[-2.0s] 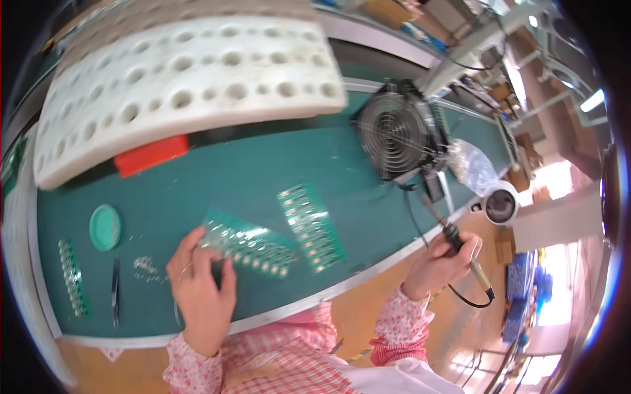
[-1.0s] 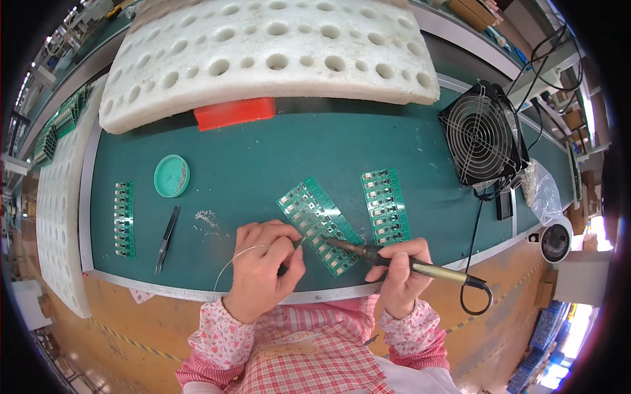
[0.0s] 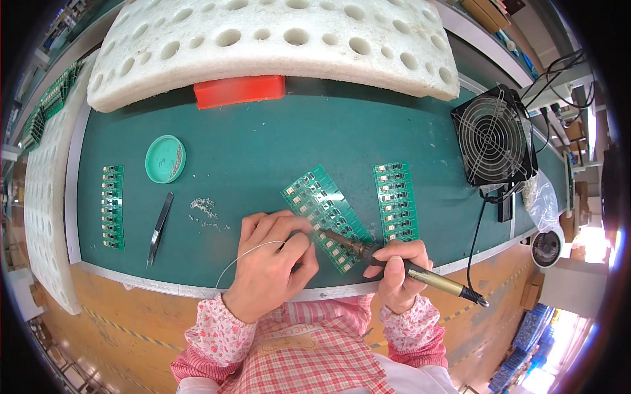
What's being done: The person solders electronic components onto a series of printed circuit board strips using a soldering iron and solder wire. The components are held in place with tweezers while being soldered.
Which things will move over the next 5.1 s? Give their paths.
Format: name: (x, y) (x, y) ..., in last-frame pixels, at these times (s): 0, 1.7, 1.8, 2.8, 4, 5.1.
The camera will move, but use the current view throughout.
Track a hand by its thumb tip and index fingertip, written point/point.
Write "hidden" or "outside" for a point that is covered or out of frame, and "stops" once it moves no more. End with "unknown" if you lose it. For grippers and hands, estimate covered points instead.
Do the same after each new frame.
soldering iron: (386, 259) (336, 296) (357, 297) (390, 238) (388, 247) (388, 245)
left hand: (305, 249)/(294, 257) (299, 244)/(295, 242) (299, 244)/(295, 243) unknown
right hand: (381, 256)/(381, 252) (318, 294)/(326, 280) (331, 290)/(340, 275) (397, 230)/(386, 234) (398, 235)/(389, 239) (393, 237)/(385, 238)

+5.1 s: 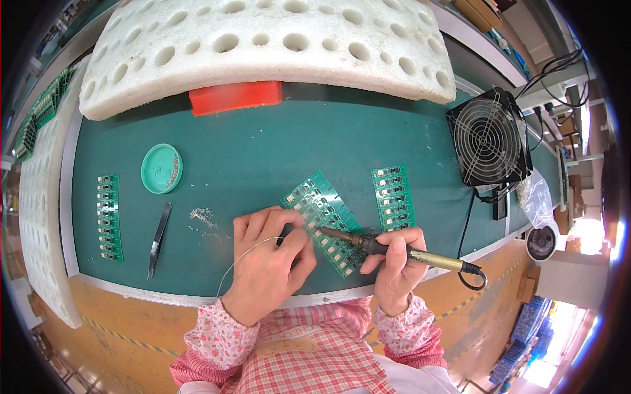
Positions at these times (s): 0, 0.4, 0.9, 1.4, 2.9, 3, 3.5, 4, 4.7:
soldering iron: (388, 248) (403, 248) (364, 267) (347, 284) (344, 283) (342, 287) (367, 266) (353, 266) (351, 284)
solder wire: (260, 242) (247, 237) (255, 239) (254, 239) (254, 238) stops
left hand: (303, 246)/(296, 247) (292, 243)/(283, 248) (297, 240)/(293, 238) (295, 240)/(292, 236) (295, 240)/(293, 236) (294, 239)/(290, 237) (293, 234)/(285, 235) (292, 232)/(289, 227) (289, 235)/(281, 237)
right hand: (393, 241)/(385, 241) (413, 243)/(402, 242) (349, 269)/(356, 260) (328, 275)/(331, 272) (328, 275)/(329, 271) (324, 278)/(327, 273) (351, 265)/(359, 255) (328, 263)/(340, 256) (324, 276)/(333, 270)

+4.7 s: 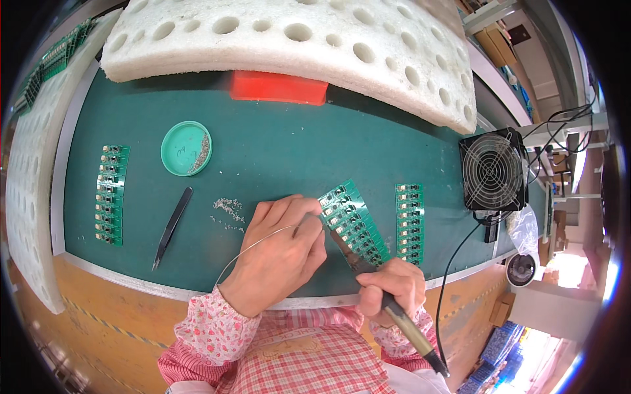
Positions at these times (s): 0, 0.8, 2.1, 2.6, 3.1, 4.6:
soldering iron: (377, 288) (378, 260) (377, 255) (389, 248) (388, 255) (377, 253)
solder wire: (274, 232) (275, 217) (268, 263) (245, 264) (257, 256) (257, 224)
green circuit board strip: (352, 228) (352, 228) (352, 228) (347, 228) (337, 230) (333, 244)
left hand: (312, 237)/(307, 237) (311, 224)/(311, 218) (319, 258)/(318, 252) (300, 263)/(290, 271) (322, 230)/(320, 220) (302, 230)/(288, 245)
right hand: (350, 278)/(362, 273) (354, 252)/(363, 247) (354, 264)/(361, 254) (351, 268)/(385, 237) (340, 278)/(391, 245) (358, 250)/(372, 238)

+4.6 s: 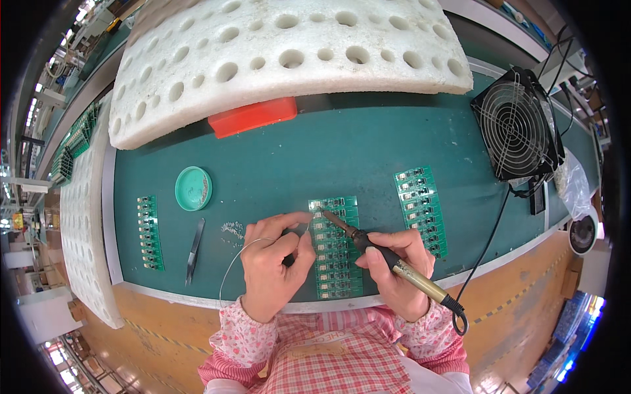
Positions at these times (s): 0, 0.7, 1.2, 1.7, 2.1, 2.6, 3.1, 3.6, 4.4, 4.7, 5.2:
soldering iron: (381, 252) (397, 253) (369, 254) (369, 253) (369, 253) (373, 250) (405, 236) (405, 237) (410, 238) (409, 237) (417, 244)
solder wire: (260, 239) (253, 247) (258, 255) (261, 250) (260, 250) (273, 251) (284, 211) stops
left hand: (305, 239)/(293, 254) (293, 237)/(293, 249) (309, 253)/(298, 233) (315, 250)/(307, 226) (314, 249)/(306, 227) (317, 248)/(308, 225) (307, 239)/(309, 216) (307, 236)/(312, 213) stops
right hand: (360, 251)/(373, 237) (382, 250)/(394, 238) (349, 280)/(358, 250) (351, 277)/(361, 247) (351, 277)/(361, 247) (352, 275)/(365, 244) (372, 266)/(400, 228) (375, 262)/(400, 226) (382, 258)/(406, 223) (383, 257)/(406, 225) (401, 259)/(415, 234)

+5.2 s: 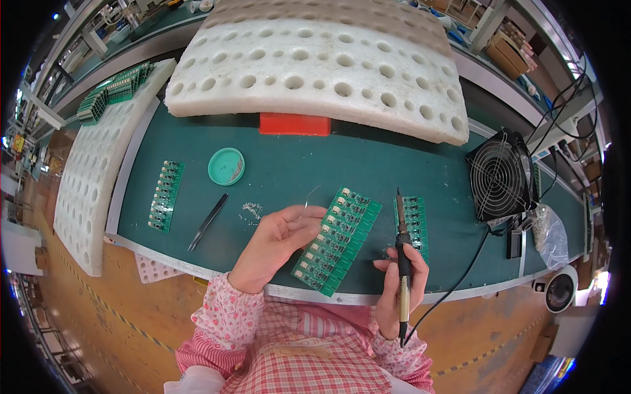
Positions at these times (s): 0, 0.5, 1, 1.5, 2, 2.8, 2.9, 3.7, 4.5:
soldering iron: (404, 255) (407, 254) (406, 253) (404, 252) (413, 251) (347, 249) (349, 248) (325, 256) (358, 244)
solder wire: (306, 205) (307, 204) (308, 206) (283, 203) (149, 179) (204, 251) (196, 247) (236, 273) (254, 226)
green circuit board strip: (337, 240) (338, 239) (339, 240) (318, 234) (173, 196) stops
green circuit board strip: (413, 234) (413, 234) (413, 234) (413, 234) (413, 234) (322, 236) (323, 236) (320, 230) (321, 235)
black tweezers: (208, 221) (208, 221) (208, 221) (208, 221) (208, 221) (208, 221) (208, 221) (278, 284) (237, 250)
left hand: (318, 231)/(327, 213) (322, 228)/(328, 212) (323, 230)/(329, 212) (301, 227)/(306, 208) (158, 189)/(160, 178) (253, 249)/(248, 250) (247, 244)/(243, 243) (269, 291)/(282, 279) (256, 248)/(258, 238)

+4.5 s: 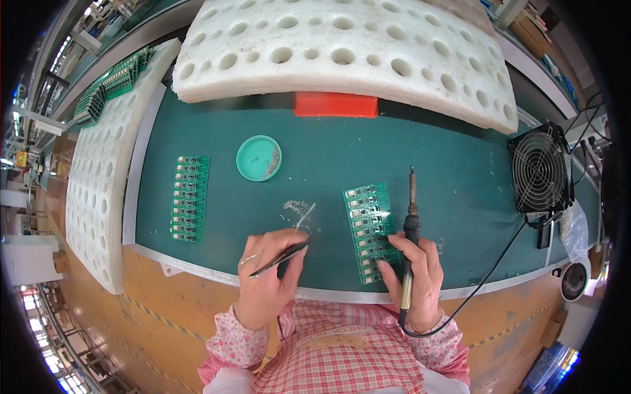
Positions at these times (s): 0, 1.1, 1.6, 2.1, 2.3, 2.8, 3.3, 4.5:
soldering iron: (410, 241) (411, 242) (412, 242) (421, 253) (413, 254) (404, 250) (402, 249) (422, 262)
solder wire: (296, 227) (301, 220) (303, 216) (329, 189) (331, 188) (336, 189) (337, 189) (324, 182)
black tweezers: (280, 258) (288, 246) (288, 244) (322, 205) (324, 205) (328, 208) (328, 209) (312, 207)
left hand: (300, 251)/(302, 240) (304, 240)/(306, 234) (305, 238)/(308, 232) (335, 208)/(337, 200) (336, 208)/(338, 200) (336, 211)/(341, 201) (334, 213)/(343, 199) (330, 210)/(332, 200)
right hand: (381, 264)/(392, 238) (382, 265)/(394, 239) (384, 265)/(396, 241) (402, 254)/(414, 242) (396, 250)/(409, 239) (396, 249)/(402, 241) (380, 251)/(400, 239) (408, 278)/(423, 257)

